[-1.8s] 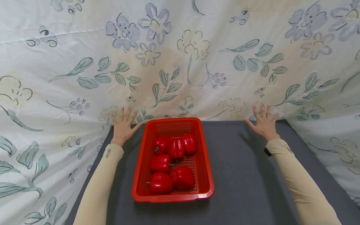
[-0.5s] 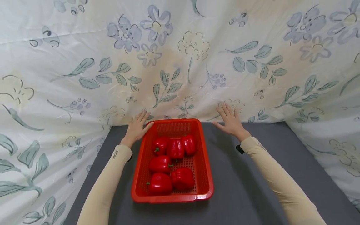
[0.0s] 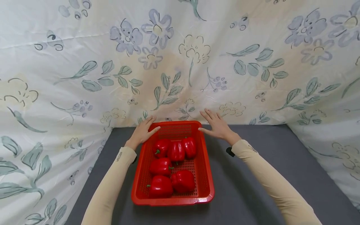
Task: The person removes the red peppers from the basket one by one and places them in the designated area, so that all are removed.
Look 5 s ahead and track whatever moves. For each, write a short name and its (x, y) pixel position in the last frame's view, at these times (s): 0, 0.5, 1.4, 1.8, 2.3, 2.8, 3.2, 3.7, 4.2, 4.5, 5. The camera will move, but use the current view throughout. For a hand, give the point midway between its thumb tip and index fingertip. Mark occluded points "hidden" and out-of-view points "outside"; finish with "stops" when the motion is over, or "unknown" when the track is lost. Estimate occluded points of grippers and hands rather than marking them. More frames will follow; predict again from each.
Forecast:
red bell pepper: (190, 148) (190, 148) (190, 148) (190, 148) (191, 149) (190, 145) (192, 141) (193, 136) (198, 133) (203, 130) (215, 129)
right hand: (201, 121) (190, 129) (185, 148) (186, 151) (187, 150) (189, 145) (191, 140) (193, 136) (198, 133) (205, 130) (216, 129)

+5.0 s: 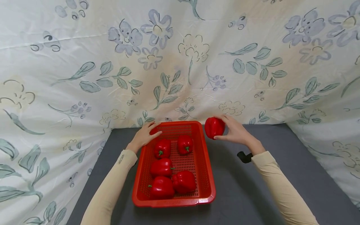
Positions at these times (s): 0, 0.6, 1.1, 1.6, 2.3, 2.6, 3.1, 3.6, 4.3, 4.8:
red bell pepper: (214, 128) (229, 132) (236, 133) (244, 135) (252, 139) stops
right hand: (215, 127) (230, 131) (237, 132) (246, 134) (253, 137) (253, 138) (251, 137) (250, 137) (239, 129) (226, 127)

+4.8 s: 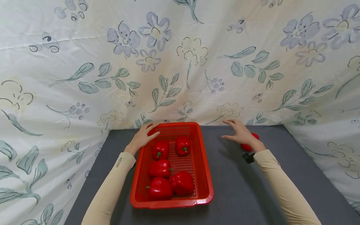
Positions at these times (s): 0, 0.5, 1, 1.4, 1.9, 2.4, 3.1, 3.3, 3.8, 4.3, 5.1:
right hand: (224, 129) (213, 128) (202, 128) (194, 131) (186, 136) (181, 141) (179, 144) (180, 144) (180, 144) (180, 144) (179, 140)

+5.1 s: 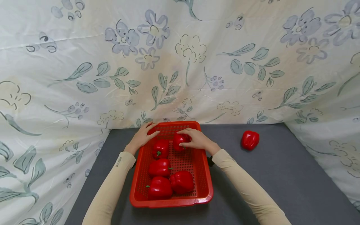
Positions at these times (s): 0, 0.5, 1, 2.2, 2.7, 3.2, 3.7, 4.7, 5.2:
red bell pepper: (181, 142) (182, 137) (184, 133) (200, 126) (209, 126) (216, 127) (223, 130) (231, 139) (231, 145)
right hand: (179, 140) (181, 135) (185, 131) (202, 125) (211, 125) (218, 127) (225, 130) (233, 138) (234, 143)

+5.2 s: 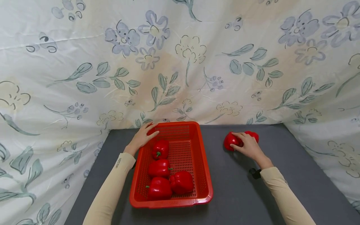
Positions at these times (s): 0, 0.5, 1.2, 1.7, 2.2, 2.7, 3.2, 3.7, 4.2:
right hand: (234, 140) (233, 139) (227, 135) (220, 132) (208, 129) (194, 127) (186, 127) (180, 129) (173, 130)

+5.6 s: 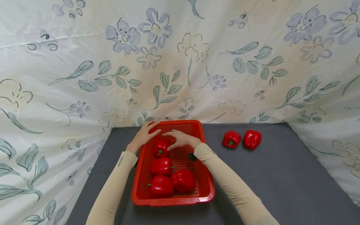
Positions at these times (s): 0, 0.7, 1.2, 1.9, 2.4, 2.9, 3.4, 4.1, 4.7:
red bell pepper: (162, 148) (162, 148) (162, 148) (165, 144) (169, 139) (172, 134) (178, 130) (188, 126) (198, 123)
right hand: (166, 143) (162, 147) (162, 147) (164, 142) (169, 138) (174, 133) (179, 129) (189, 125) (201, 122)

